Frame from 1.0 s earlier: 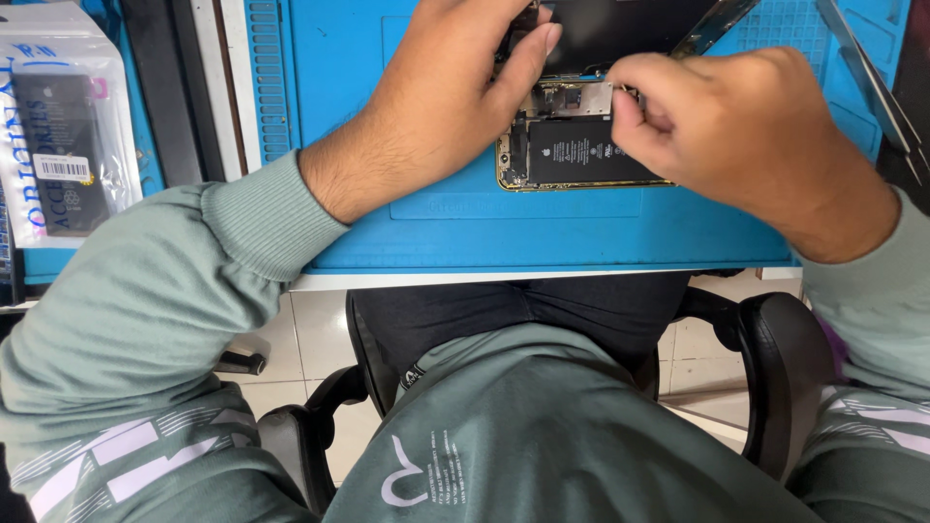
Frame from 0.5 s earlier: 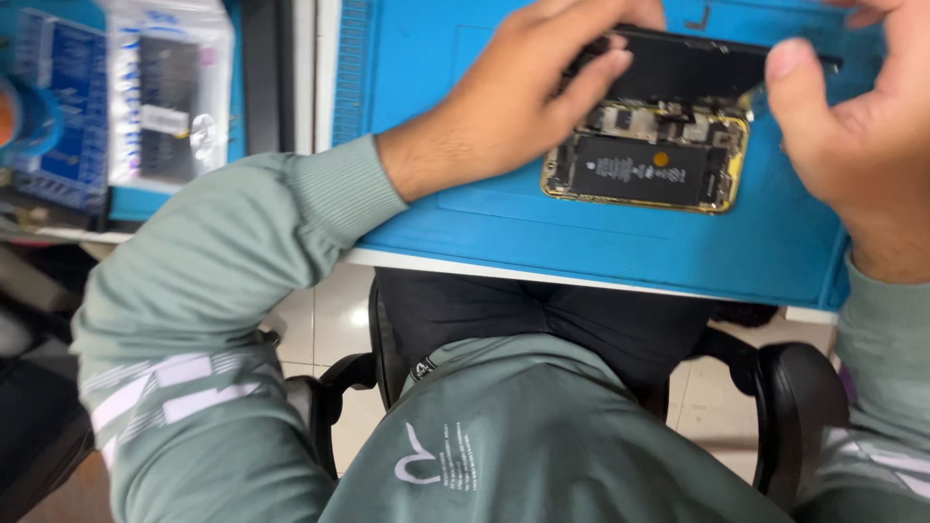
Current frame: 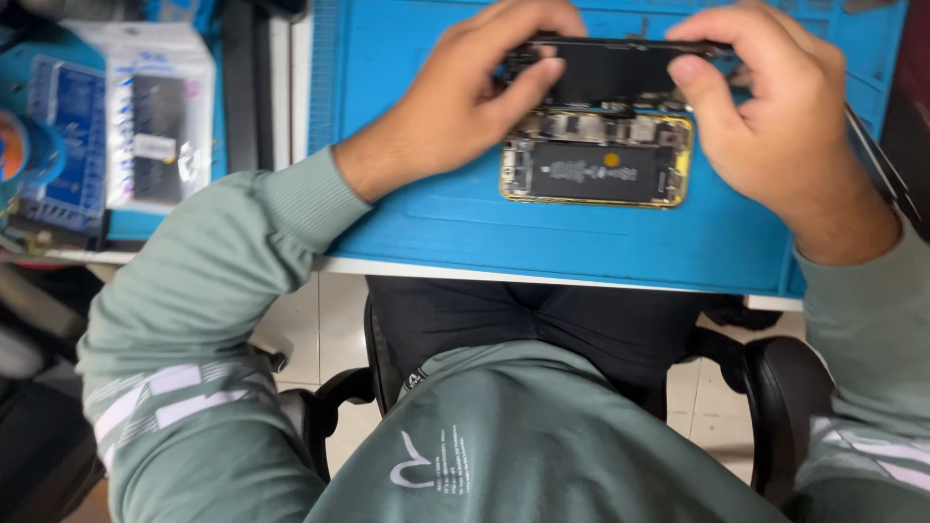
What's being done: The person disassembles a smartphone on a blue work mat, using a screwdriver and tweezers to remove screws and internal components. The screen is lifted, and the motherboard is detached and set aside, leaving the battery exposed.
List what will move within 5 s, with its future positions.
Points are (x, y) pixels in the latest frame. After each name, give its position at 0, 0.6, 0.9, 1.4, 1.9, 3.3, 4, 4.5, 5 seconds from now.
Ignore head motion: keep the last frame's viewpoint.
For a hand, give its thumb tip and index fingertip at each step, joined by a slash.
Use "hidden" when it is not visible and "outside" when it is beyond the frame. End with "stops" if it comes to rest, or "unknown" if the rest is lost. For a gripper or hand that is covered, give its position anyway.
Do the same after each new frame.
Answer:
detached smartphone screen assembly: (618, 71) (616, 66) (619, 61) (605, 56) (601, 53) (599, 62) outside outside outside
left hand: (556, 67)/(565, 44) (541, 64)/(553, 28) (553, 58)/(558, 27) (547, 62)/(563, 21) (549, 60)/(561, 18) (532, 126)/outside unknown
right hand: (693, 64)/(692, 45) (690, 84)/(695, 73) (599, 136)/(577, 131) (583, 137)/(575, 132) (570, 154)/(574, 143) (650, 129)/(675, 3) unknown

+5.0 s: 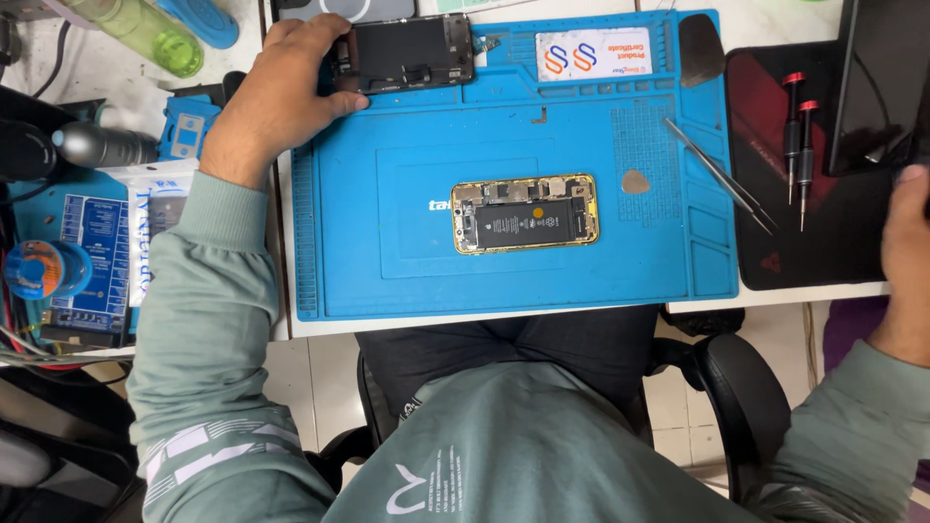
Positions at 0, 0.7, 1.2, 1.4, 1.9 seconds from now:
large black smartphone: (883, 80) (863, 83) stops
black computer mouse: (921, 153) (913, 162) stops
right hand: (899, 142)/(898, 137) (882, 136)/(904, 118) unknown

